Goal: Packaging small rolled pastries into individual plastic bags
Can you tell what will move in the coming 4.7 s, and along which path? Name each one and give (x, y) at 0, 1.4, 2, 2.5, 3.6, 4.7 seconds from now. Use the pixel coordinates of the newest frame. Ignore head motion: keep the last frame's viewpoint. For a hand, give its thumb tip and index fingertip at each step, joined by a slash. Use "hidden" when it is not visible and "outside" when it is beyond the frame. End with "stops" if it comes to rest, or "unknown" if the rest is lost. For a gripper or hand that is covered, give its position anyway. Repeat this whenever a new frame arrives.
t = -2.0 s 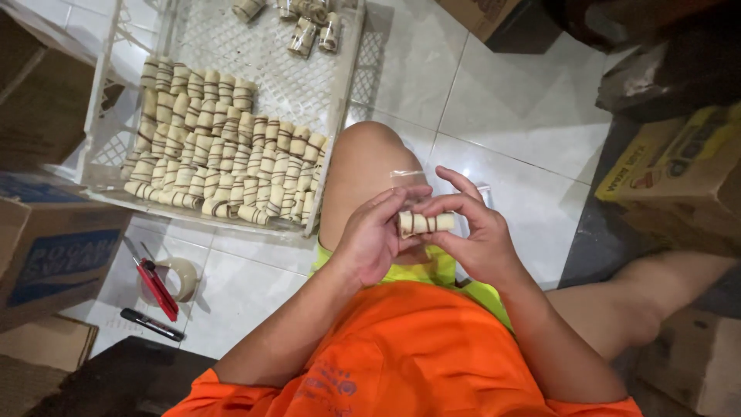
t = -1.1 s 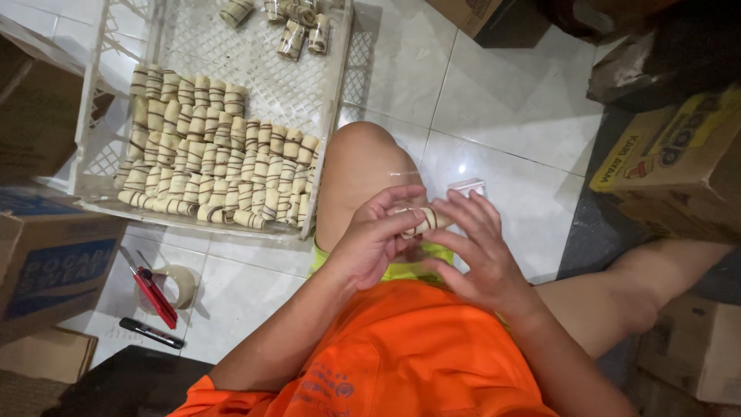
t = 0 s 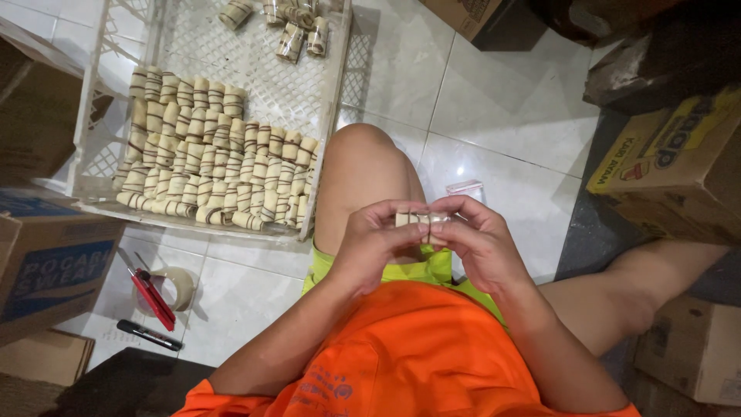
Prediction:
striped rolled pastry in clear wrapper: (419, 225) (414, 228) (401, 222) (382, 208) hidden hidden
bunch of small clear plastic bags: (468, 196) (468, 196) (468, 196) (468, 196) (500, 211) (481, 182)
left hand: (434, 234)/(426, 213) (431, 248)/(423, 215) (414, 230)/(410, 207) (354, 191)/(332, 172) (470, 215)/(455, 188) (380, 165)/(372, 169)
right hand: (431, 227)/(431, 207) (428, 230)/(440, 209) (416, 230)/(423, 163) (378, 227)/(373, 181) (480, 226)/(491, 224) (424, 209)/(426, 209)

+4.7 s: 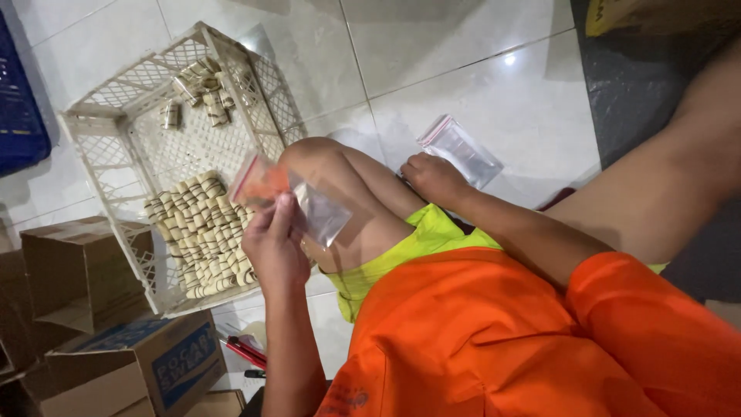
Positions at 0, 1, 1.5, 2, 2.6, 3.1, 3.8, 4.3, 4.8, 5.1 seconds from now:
bunch of small clear plastic bags: (292, 200) (314, 216) (318, 213) (307, 207) (312, 202) (315, 209) (329, 214) stops
left hand: (288, 190)/(289, 194) (315, 203)/(315, 215) (317, 204)/(318, 211) (310, 200)/(309, 206) (311, 197)/(313, 200) (313, 206)/(313, 202) (328, 208)/(327, 206) (318, 216)/(320, 207) (317, 216)/(323, 209) (318, 217)/(316, 207)
right hand: (404, 174)/(407, 172) (415, 165)/(419, 148) (396, 137)/(405, 131) outside (389, 103)/(391, 102) outside (445, 121)/(426, 124) (355, 205)/(355, 183) (353, 204)/(353, 194) (355, 202)/(357, 190)

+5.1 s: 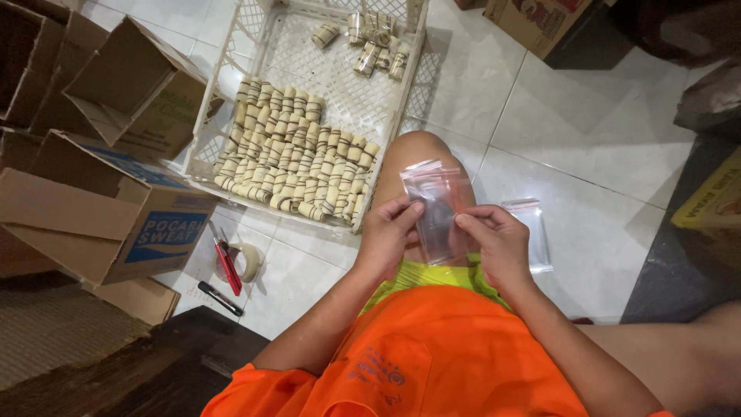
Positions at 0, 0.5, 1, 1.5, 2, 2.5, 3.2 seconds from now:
left hand: (424, 207)/(422, 198) (414, 213)/(399, 178) (436, 205)/(428, 187) (440, 204)/(436, 191) (423, 189)/(426, 186) (435, 189)/(436, 189) (459, 215)/(443, 198)
right hand: (461, 218)/(467, 210) (480, 215)/(485, 207) (469, 222)/(476, 205) (468, 224)/(475, 204) (469, 228)/(477, 207) (470, 228)/(478, 204) (480, 225)/(488, 198)

